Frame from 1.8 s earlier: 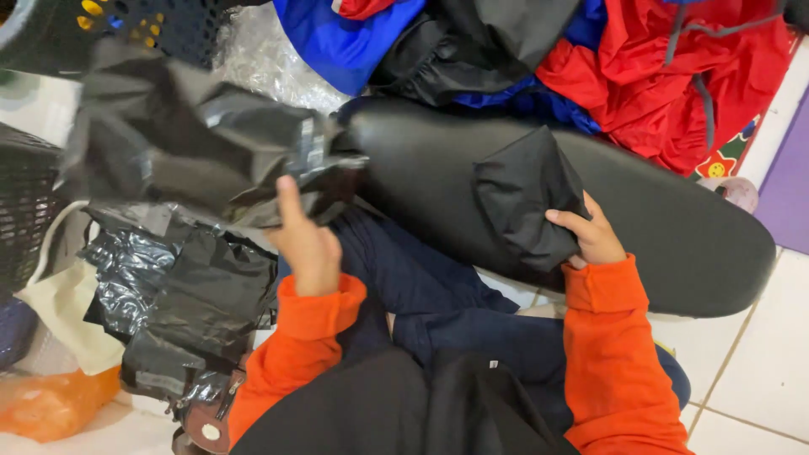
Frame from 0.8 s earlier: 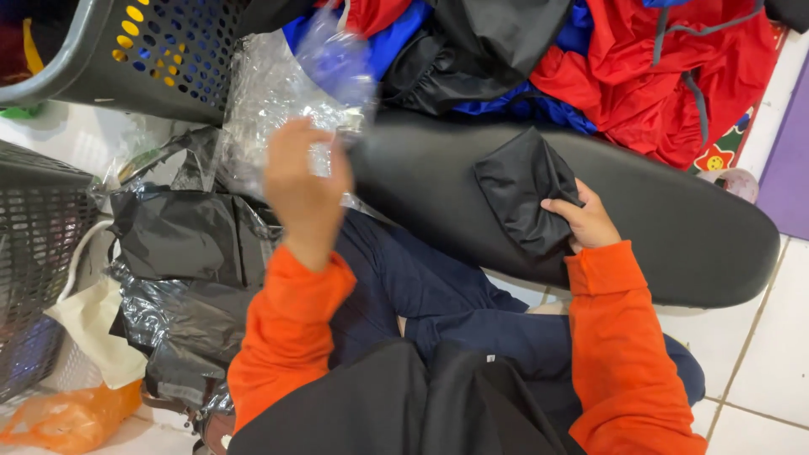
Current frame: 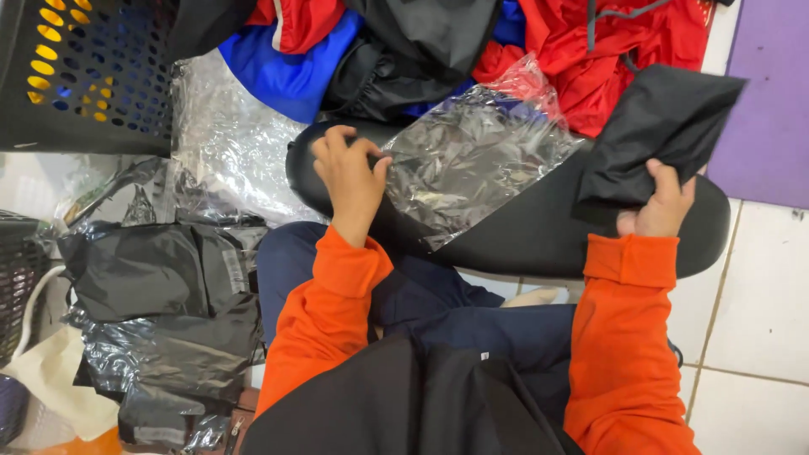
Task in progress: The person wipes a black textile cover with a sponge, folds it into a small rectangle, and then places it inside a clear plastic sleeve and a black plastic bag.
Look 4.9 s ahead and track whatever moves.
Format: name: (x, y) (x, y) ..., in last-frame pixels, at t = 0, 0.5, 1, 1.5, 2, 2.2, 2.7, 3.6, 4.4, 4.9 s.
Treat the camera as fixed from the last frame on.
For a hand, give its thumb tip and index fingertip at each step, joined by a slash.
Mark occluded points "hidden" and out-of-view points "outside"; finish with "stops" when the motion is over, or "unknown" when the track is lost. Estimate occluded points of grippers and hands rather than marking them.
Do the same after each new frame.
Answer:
folded black textile cover: (657, 139) (665, 149) (637, 167) (661, 161) (652, 177) (631, 217) (570, 240) (592, 171) (543, 199) (525, 210)
clear plastic sleeve: (474, 152) (482, 90) (486, 151) (462, 147) (453, 161) (473, 143) (510, 155) (420, 117) (423, 132) (423, 130)
left hand: (389, 164)/(375, 154) (436, 209)/(442, 214) (532, 243)/(543, 215) (493, 209)/(496, 186) (472, 187)/(485, 170) (470, 171)/(500, 152) (515, 224)/(525, 198) (555, 281)/(553, 272) (460, 176)/(454, 177) (488, 183)/(482, 181)
right hand: (658, 170)/(673, 147) (659, 181)/(674, 163) (654, 202)/(649, 173) (659, 190)/(664, 156) (662, 211)/(650, 178) (632, 229)/(625, 206) (591, 260)/(599, 203) (615, 201)/(617, 168) (568, 211)/(565, 184) (544, 211)/(544, 196)

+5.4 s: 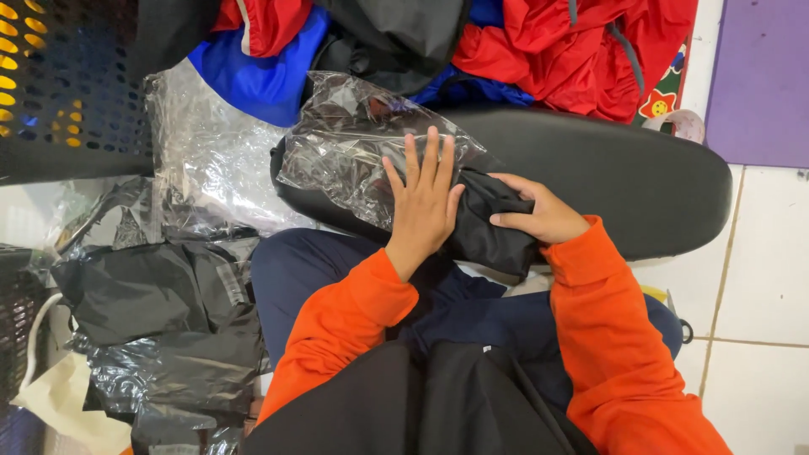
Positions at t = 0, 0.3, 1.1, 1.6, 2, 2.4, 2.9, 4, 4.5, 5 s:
folded black textile cover: (487, 217) (491, 212) (479, 189) (484, 169) (489, 161) (499, 149) (507, 145) (522, 145) (459, 169) (544, 137)
clear plastic sleeve: (373, 149) (393, 148) (456, 106) (452, 100) (467, 95) (494, 98) (502, 98) (519, 131) (468, 176) (547, 134)
left hand: (462, 183)/(450, 139) (493, 209)/(493, 158) (467, 184)/(437, 164) (449, 173)/(426, 148) (455, 183)/(442, 176) (467, 189)/(451, 175) (467, 190)/(456, 172) (523, 271)/(505, 243) (528, 274)/(533, 273) (507, 233)/(498, 222)
right hand: (494, 220)/(481, 183) (495, 210)/(487, 174) (494, 216)/(489, 193) (492, 203)/(490, 178) (502, 194)/(502, 170) (495, 195)/(507, 181) (514, 190)/(513, 181) (513, 191)/(530, 170) (485, 206)/(487, 183) (568, 173)/(563, 208)

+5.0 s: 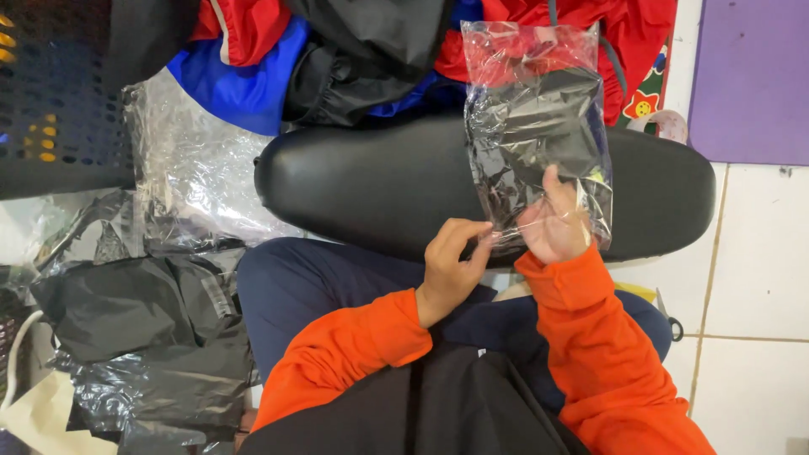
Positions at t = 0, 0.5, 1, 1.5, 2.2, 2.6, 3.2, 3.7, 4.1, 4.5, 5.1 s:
folded black textile cover: (533, 139) (560, 146) (495, 168) (601, 140) (546, 144) (453, 199) (474, 197) (474, 197) (474, 197) (474, 197) (516, 167)
clear plastic sleeve: (536, 136) (552, 154) (504, 195) (590, 170) (547, 172) (476, 211) (484, 212) (492, 212) (501, 205) (508, 208) (523, 198)
left hand: (499, 236)/(489, 225) (546, 305)/(534, 291) (554, 295)/(558, 293) (534, 279)/(542, 270) (531, 321)/(528, 315) (445, 196)/(454, 170) (484, 220)/(467, 166) (480, 218)/(481, 174) (486, 224)/(486, 175) (492, 281)/(502, 190) (464, 193)/(483, 184)
right hand: (558, 174)/(554, 209) (548, 230)/(561, 191) (479, 203)/(510, 192) (566, 199)/(578, 175) (530, 206)/(525, 193) (451, 228)/(456, 232) (559, 211)/(546, 168) (570, 183)/(575, 181) (574, 151)/(588, 116) (557, 172)/(568, 160) (609, 180)/(606, 197)

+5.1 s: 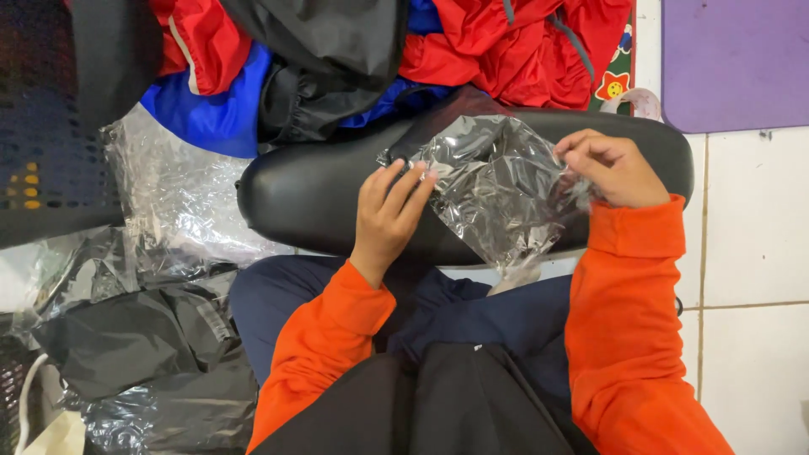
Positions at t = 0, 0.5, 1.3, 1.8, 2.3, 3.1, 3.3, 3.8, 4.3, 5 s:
folded black textile cover: (455, 154) (452, 149) (426, 148) (421, 139) (427, 157) (412, 155) (414, 156) (412, 166) (413, 178) (413, 200)
clear plastic sleeve: (487, 183) (474, 186) (448, 182) (450, 146) (438, 159) (428, 165) (428, 166) (426, 167) (426, 172) (430, 194)
left hand: (425, 185)/(443, 174) (425, 195)/(424, 201) (402, 221)/(404, 213) (381, 172)/(400, 173) (373, 179)/(392, 187) (453, 202)/(455, 173) (439, 183)/(432, 144) (436, 183)/(419, 141) (436, 183)/(419, 142) (407, 174)/(369, 126)
right hand: (571, 156)/(571, 173) (555, 165)/(554, 138) (520, 196)/(515, 191) (536, 136)/(514, 156) (498, 148)/(493, 168) (452, 167)/(443, 144) (449, 165)/(435, 134) (441, 165)/(428, 129) (439, 169)/(429, 132) (455, 184)/(449, 141)

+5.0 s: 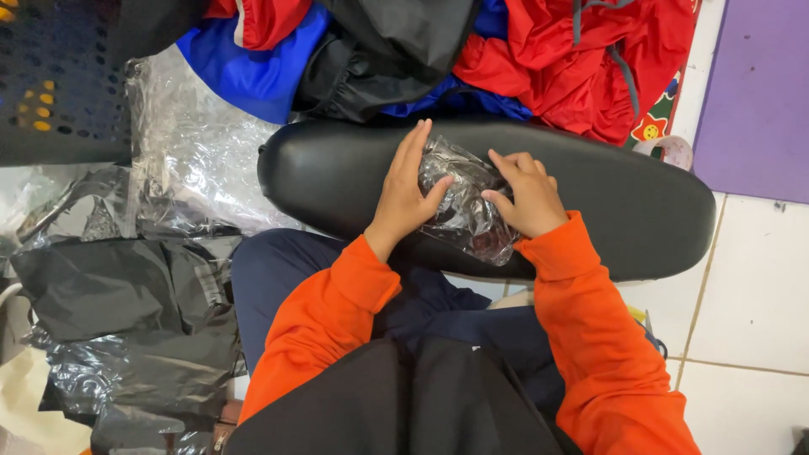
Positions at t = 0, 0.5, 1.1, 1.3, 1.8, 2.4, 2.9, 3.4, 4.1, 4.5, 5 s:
folded black textile cover: (465, 200) (474, 161) (470, 161) (471, 166) (457, 174) (458, 160) (465, 160) (526, 158) (540, 160) (514, 170) (537, 161)
clear plastic sleeve: (465, 200) (474, 159) (469, 159) (470, 164) (454, 172) (457, 158) (464, 158) (525, 155) (539, 158) (515, 169) (537, 160)
black plastic bag: (116, 288) (116, 288) (116, 288) (116, 288) (116, 288) (117, 293) (114, 308) (344, 154) (371, 183) (374, 174) (394, 159)
left hand: (449, 175)/(427, 121) (410, 189)/(442, 167) (473, 193)/(472, 152) (471, 197)/(469, 155) (187, 254)/(161, 240) (188, 271)/(156, 263) (172, 286)/(162, 278) (360, 139)/(375, 117) (453, 172)/(449, 167) (449, 163)/(450, 138) (464, 197)/(478, 145)
right hand: (488, 196)/(492, 154) (505, 196)/(496, 199) (471, 186)/(475, 141) (467, 188)/(472, 143) (473, 182)/(477, 142) (479, 178)/(511, 174) (504, 160)/(501, 167) (529, 166)/(544, 158) (549, 177)/(581, 160) (518, 188)/(528, 177) (544, 175)/(544, 180)

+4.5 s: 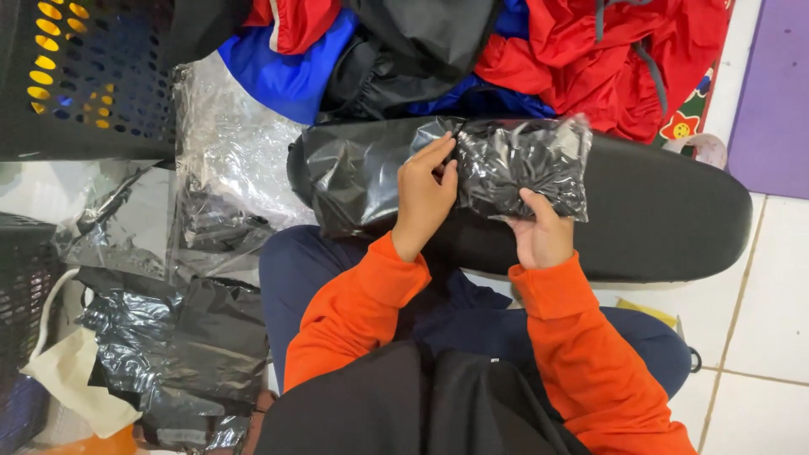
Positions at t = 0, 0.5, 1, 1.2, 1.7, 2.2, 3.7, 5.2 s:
folded black textile cover: (521, 168) (544, 159) (514, 171) (500, 162) (496, 177) (543, 174) hidden hidden
clear plastic sleeve: (522, 167) (544, 158) (517, 169) (503, 160) (498, 176) (547, 170) hidden hidden
black plastic bag: (377, 174) (395, 159) (372, 172) (368, 174) (375, 175) (431, 163) (433, 164) (424, 163)
left hand: (453, 162)/(453, 137) (467, 197)/(480, 143) (462, 185)/(464, 126) (446, 184)/(450, 130) (446, 194)/(453, 138) (471, 187)/(474, 128) (493, 176)/(498, 165) (459, 158)/(449, 116)
right hand: (524, 187)/(535, 175) (552, 173)/(552, 178) (504, 200)/(529, 177) (518, 190)/(528, 159) (515, 206)/(522, 167) (529, 209)/(538, 162) (522, 168)/(528, 144) (458, 191)/(451, 163)

